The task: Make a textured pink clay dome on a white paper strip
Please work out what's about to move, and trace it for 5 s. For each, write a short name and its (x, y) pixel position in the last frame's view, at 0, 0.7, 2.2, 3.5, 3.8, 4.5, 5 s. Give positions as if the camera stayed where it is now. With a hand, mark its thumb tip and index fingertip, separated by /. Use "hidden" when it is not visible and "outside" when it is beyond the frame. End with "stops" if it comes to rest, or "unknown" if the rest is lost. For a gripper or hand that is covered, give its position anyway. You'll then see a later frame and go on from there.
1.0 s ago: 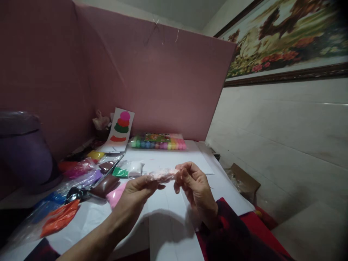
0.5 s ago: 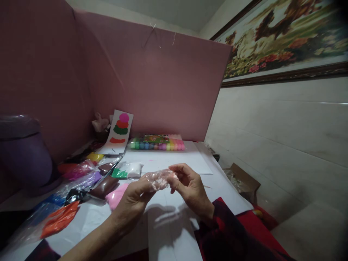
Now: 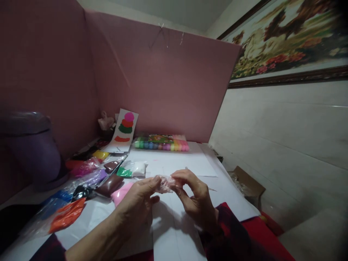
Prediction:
clear plastic bag with pale pink clay residue: (165, 184) (166, 181) (158, 174) (162, 176) (162, 175) (165, 180) (167, 177)
small lump of pale pink clay: hidden hidden hidden (172, 178) (174, 178) (168, 185) (171, 182)
left hand: (160, 174)/(168, 180) (160, 173)/(167, 179) (152, 170)/(161, 168) (161, 196)/(167, 173) (163, 190)/(166, 174) (160, 191)/(167, 174) (155, 177)/(167, 172)
right hand: (175, 185)/(173, 179) (179, 179)/(177, 176) (178, 172)/(175, 169) (176, 181)/(174, 177) (175, 179)/(175, 176) (175, 189)/(167, 187) (177, 187)/(170, 187)

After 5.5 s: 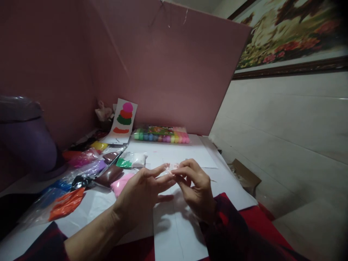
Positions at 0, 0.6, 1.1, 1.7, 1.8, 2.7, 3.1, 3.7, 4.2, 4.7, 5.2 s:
clear plastic bag with pale pink clay residue: (171, 169) (169, 172) (175, 168) (175, 163) (174, 160) (177, 165) (177, 166) (174, 166) (173, 169) (169, 173) (170, 171)
small lump of pale pink clay: (172, 173) (172, 175) (179, 171) (179, 167) (190, 160) (181, 166) (178, 166) (179, 171) (180, 167) (172, 173) (181, 166)
left hand: (158, 168)/(173, 166) (162, 172)/(177, 166) (162, 173)/(175, 164) (158, 167)/(171, 157) (155, 165)/(168, 156) (163, 174)/(175, 161) (166, 174)/(178, 162) (171, 171)/(177, 169) (172, 173)/(180, 172) (167, 169)/(175, 173) (165, 169)/(172, 172)
right hand: (178, 174)/(173, 173) (180, 172)/(176, 172) (181, 172)/(178, 173) (184, 168)/(182, 169) (191, 164)/(189, 165) (185, 167)/(183, 168) (180, 169)/(178, 167) (182, 173)/(179, 172) (181, 172)/(178, 172) (180, 172)/(177, 173) (184, 171)/(180, 170)

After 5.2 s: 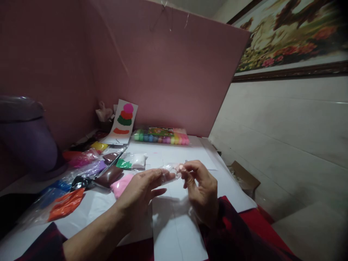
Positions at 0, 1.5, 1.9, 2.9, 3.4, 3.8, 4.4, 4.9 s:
small lump of pale pink clay: (181, 167) (187, 164) (189, 164) (174, 176) (192, 162) (191, 162) (185, 167) (182, 171)
left hand: (165, 170)/(172, 173) (164, 168)/(168, 173) (164, 169)/(167, 173) (168, 173)/(169, 177) (167, 178)/(167, 181) (169, 180)/(175, 177) (165, 167)/(170, 166) (169, 171)/(176, 171)
right hand: (184, 172)/(180, 171) (185, 167)/(183, 169) (187, 166)/(185, 168) (182, 174)/(179, 174) (192, 163)/(191, 165) (193, 165)/(191, 165) (190, 169)/(187, 170) (186, 173)/(182, 172)

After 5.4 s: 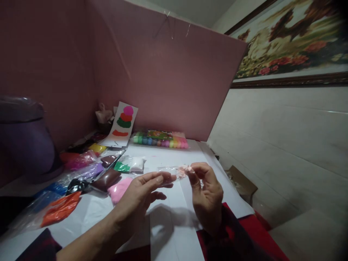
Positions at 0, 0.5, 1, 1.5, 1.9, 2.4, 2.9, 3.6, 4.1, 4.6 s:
clear plastic bag with pale pink clay residue: (173, 173) (168, 174) (167, 179) (169, 177) (164, 175) (169, 174) (164, 175) (163, 177) (170, 178) (167, 180)
small lump of pale pink clay: (189, 168) (172, 179) (177, 175) (183, 172) (173, 173) (184, 171) (169, 182) (167, 186) (181, 175) (169, 185)
left hand: (166, 175)/(173, 177) (162, 173)/(166, 177) (166, 183)/(171, 183) (166, 177)/(173, 177) (167, 176)/(173, 175) (164, 177)/(174, 173) (168, 176)/(175, 171) (167, 175)/(176, 172) (170, 184)/(181, 173) (174, 184)/(182, 174)
right hand: (188, 172)/(186, 172) (181, 177)/(178, 179) (182, 176)/(179, 178) (186, 173)/(184, 176) (180, 179)/(172, 168) (183, 174)/(181, 168) (178, 181)/(173, 179) (175, 185)/(170, 184) (181, 179)/(177, 177) (179, 182)/(173, 181)

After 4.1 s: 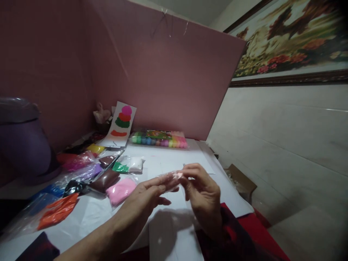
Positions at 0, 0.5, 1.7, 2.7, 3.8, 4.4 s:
clear plastic bag with pale pink clay residue: (169, 178) (165, 181) (168, 179) (169, 178) (162, 178) (160, 173)
small lump of pale pink clay: (179, 175) (168, 186) (175, 176) (183, 178) (179, 187) (177, 171)
left hand: (169, 185)/(180, 173) (172, 185)/(181, 174) (168, 190)/(179, 172) (167, 193)/(182, 181) (165, 176)/(169, 177) (159, 172)/(163, 169)
right hand: (180, 179)/(176, 177) (178, 183)/(172, 181) (180, 176)/(177, 176) (183, 182)/(179, 181) (182, 187)/(175, 187) (182, 167)/(179, 163)

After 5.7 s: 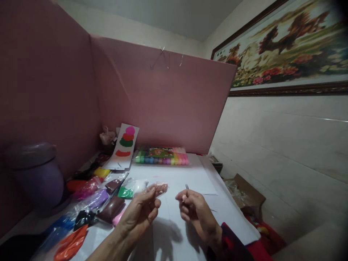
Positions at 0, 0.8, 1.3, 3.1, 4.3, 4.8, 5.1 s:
clear plastic bag with pale pink clay residue: (158, 189) (159, 198) (168, 200) (168, 198) (171, 197) stops
left hand: (159, 187)/(161, 184) (165, 199)/(162, 197) (165, 193)/(170, 197) (167, 196)/(170, 201) (171, 199)/(175, 193) (168, 192)/(175, 192) (164, 190)/(173, 192)
right hand: (181, 198)/(177, 197) (173, 199)/(170, 194) (183, 187)/(179, 187) (182, 188)/(176, 184) (183, 197)/(178, 195) stops

